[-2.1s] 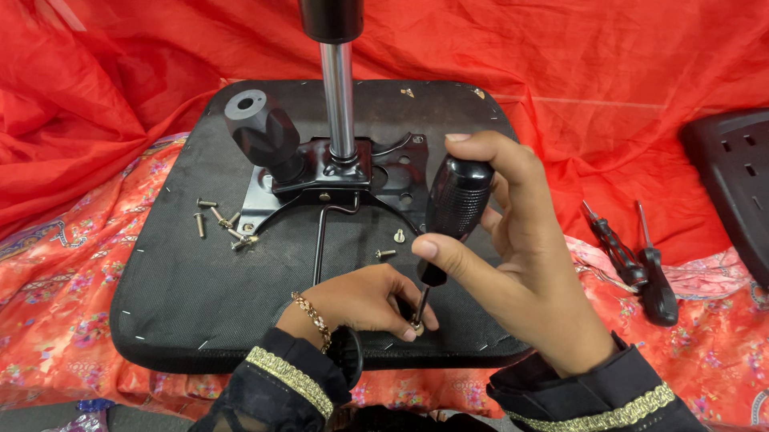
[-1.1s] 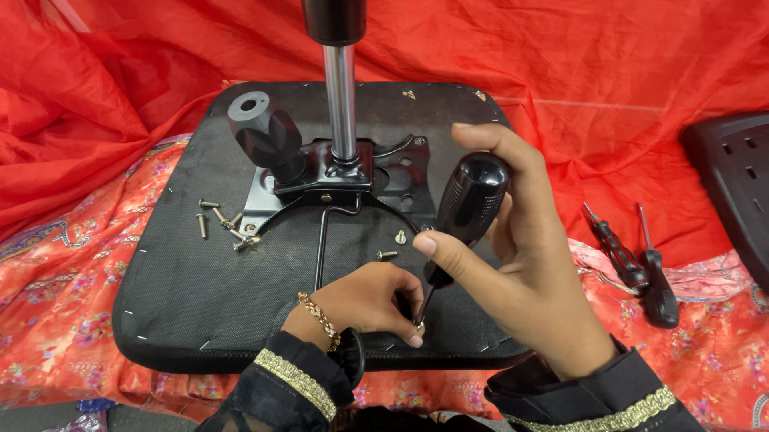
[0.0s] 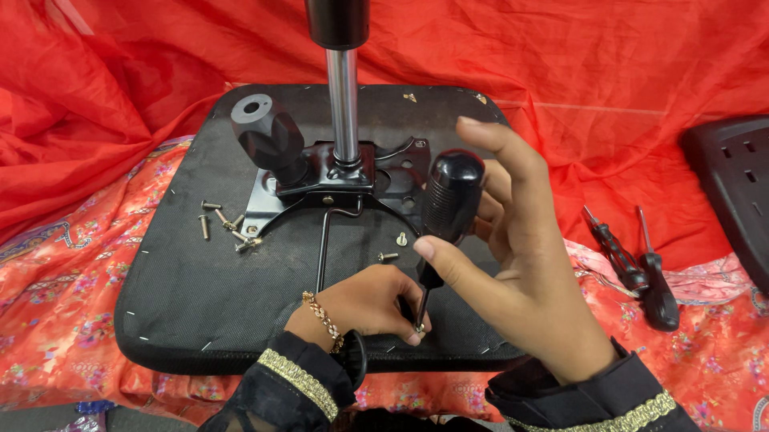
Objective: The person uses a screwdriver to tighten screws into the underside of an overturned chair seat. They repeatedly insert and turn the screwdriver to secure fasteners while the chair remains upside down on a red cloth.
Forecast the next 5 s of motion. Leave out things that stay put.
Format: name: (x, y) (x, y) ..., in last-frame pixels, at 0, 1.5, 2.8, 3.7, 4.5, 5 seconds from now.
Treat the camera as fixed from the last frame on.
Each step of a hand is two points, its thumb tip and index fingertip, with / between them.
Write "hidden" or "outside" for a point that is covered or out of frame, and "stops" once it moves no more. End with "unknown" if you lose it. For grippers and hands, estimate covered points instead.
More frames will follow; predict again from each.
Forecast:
large black-handled screwdriver: (446, 221) (437, 217) (453, 228) (448, 217) (458, 222) (466, 211)
right hand: (422, 249)/(469, 125) (429, 239)/(465, 127) (406, 251)/(441, 141) (444, 238)/(461, 131) (419, 246)/(461, 134) (432, 232)/(472, 126)

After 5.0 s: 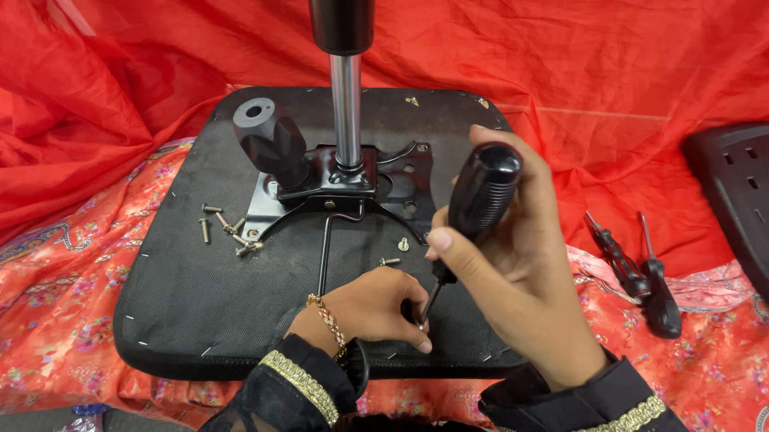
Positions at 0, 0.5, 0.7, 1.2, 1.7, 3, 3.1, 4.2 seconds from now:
large black-handled screwdriver: (472, 216) (554, 189) (544, 198) (534, 200) (560, 210) (642, 239) (638, 241) (591, 248)
silver screw: (424, 326) (372, 246) (305, 244) (219, 241) hidden (290, 254) stops
silver screw: hidden hidden hidden hidden (540, 339) (540, 339) (540, 339) (602, 354)
left hand: (425, 348)/(418, 331) (391, 255)/(393, 238) (266, 209)/(251, 195) (227, 254)/(227, 228) (269, 234)/(252, 196) (496, 324)/(466, 257) (496, 324)/(466, 257) (618, 252)/(622, 184)
right hand: (438, 237)/(478, 130) (567, 176)/(645, 103) (545, 183)/(615, 110) (495, 213)/(519, 172) (522, 230)/(552, 182) (600, 261)/(638, 214) (598, 262)/(633, 217) (559, 284)/(560, 205)

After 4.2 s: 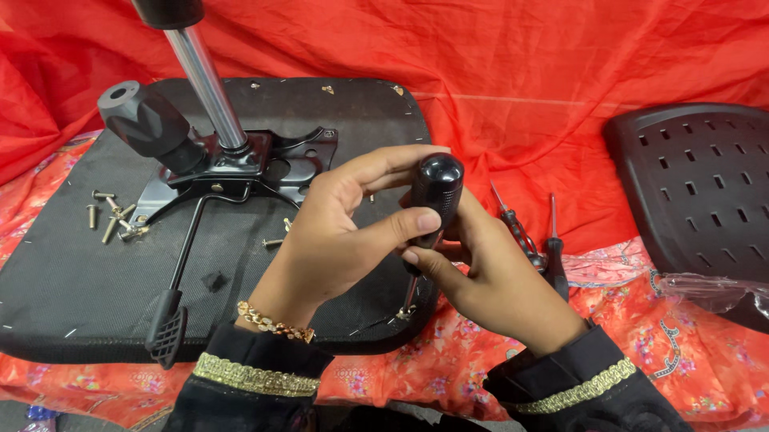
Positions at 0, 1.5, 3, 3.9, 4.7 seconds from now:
left hand: (435, 220)/(444, 157) (462, 219)/(443, 160) (420, 203)/(452, 162) (447, 251)/(467, 161) (444, 247)/(443, 184)
right hand: (412, 256)/(413, 181) (407, 247)/(419, 171) (434, 251)/(440, 182) (419, 262)/(435, 180) (416, 271)/(423, 198)

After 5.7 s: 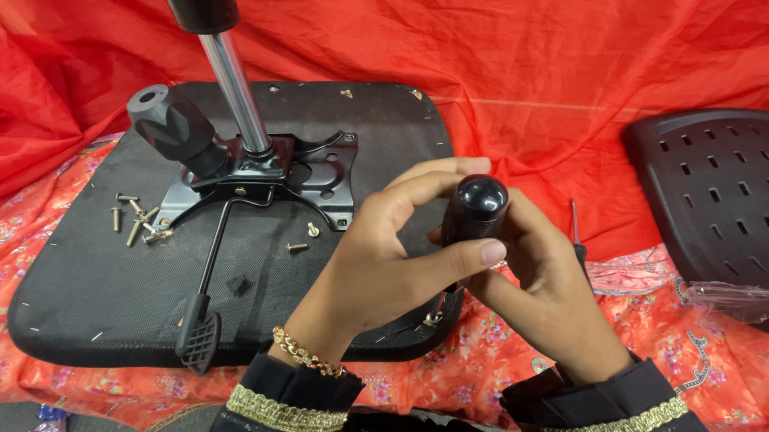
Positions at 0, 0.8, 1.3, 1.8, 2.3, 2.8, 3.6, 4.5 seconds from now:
left hand: (503, 252)/(495, 187) (513, 271)/(490, 182) (516, 270)/(483, 175) (504, 263)/(473, 201) (505, 260)/(481, 186) (491, 265)/(473, 201) (476, 262)/(473, 193) (503, 275)/(493, 187)
right hand: (468, 272)/(463, 207) (461, 261)/(458, 197) (452, 277)/(451, 195) (449, 277)/(441, 213) (446, 281)/(444, 210) (453, 289)/(454, 206) (458, 272)/(446, 216) (459, 277)/(453, 193)

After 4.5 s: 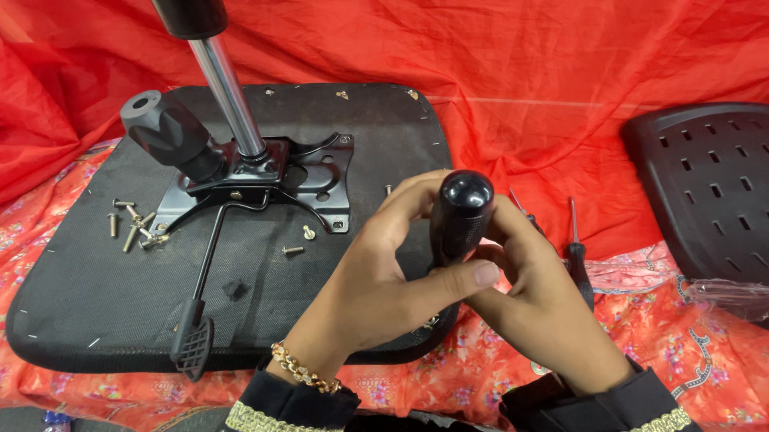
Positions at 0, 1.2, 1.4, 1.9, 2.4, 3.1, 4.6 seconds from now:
left hand: (494, 275)/(482, 187) (463, 273)/(468, 207) (485, 289)/(474, 218) (488, 267)/(469, 180) (480, 278)/(457, 191) (466, 284)/(465, 208) (502, 281)/(472, 213)
right hand: (452, 277)/(445, 194) (453, 283)/(445, 224) (452, 283)/(441, 223) (441, 288)/(441, 214) (435, 290)/(435, 210) (446, 274)/(441, 207) (441, 293)/(427, 245)

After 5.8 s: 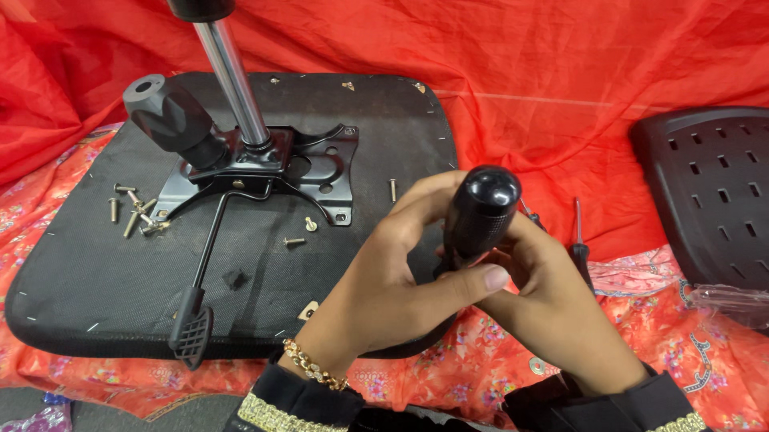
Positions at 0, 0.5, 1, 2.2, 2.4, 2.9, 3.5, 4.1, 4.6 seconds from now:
large black-handled screwdriver: (473, 228) (464, 223) (473, 235) (453, 212) (446, 217) (442, 211) (449, 209) (464, 211) (487, 215)
left hand: (502, 280)/(499, 197) (504, 282)/(491, 203) (513, 282)/(497, 216) (463, 234)/(472, 185) (467, 252)/(453, 190) (461, 231)/(448, 168) (467, 233)/(453, 153) (498, 238)/(477, 155) (423, 273)/(450, 231)
right hand: (460, 282)/(450, 231) (464, 282)/(445, 229) (465, 289)/(447, 226) (446, 262)/(442, 213) (434, 273)/(428, 221) (432, 275)/(431, 209) (432, 265)/(447, 212) (444, 266)/(450, 193) (446, 250)/(455, 213)

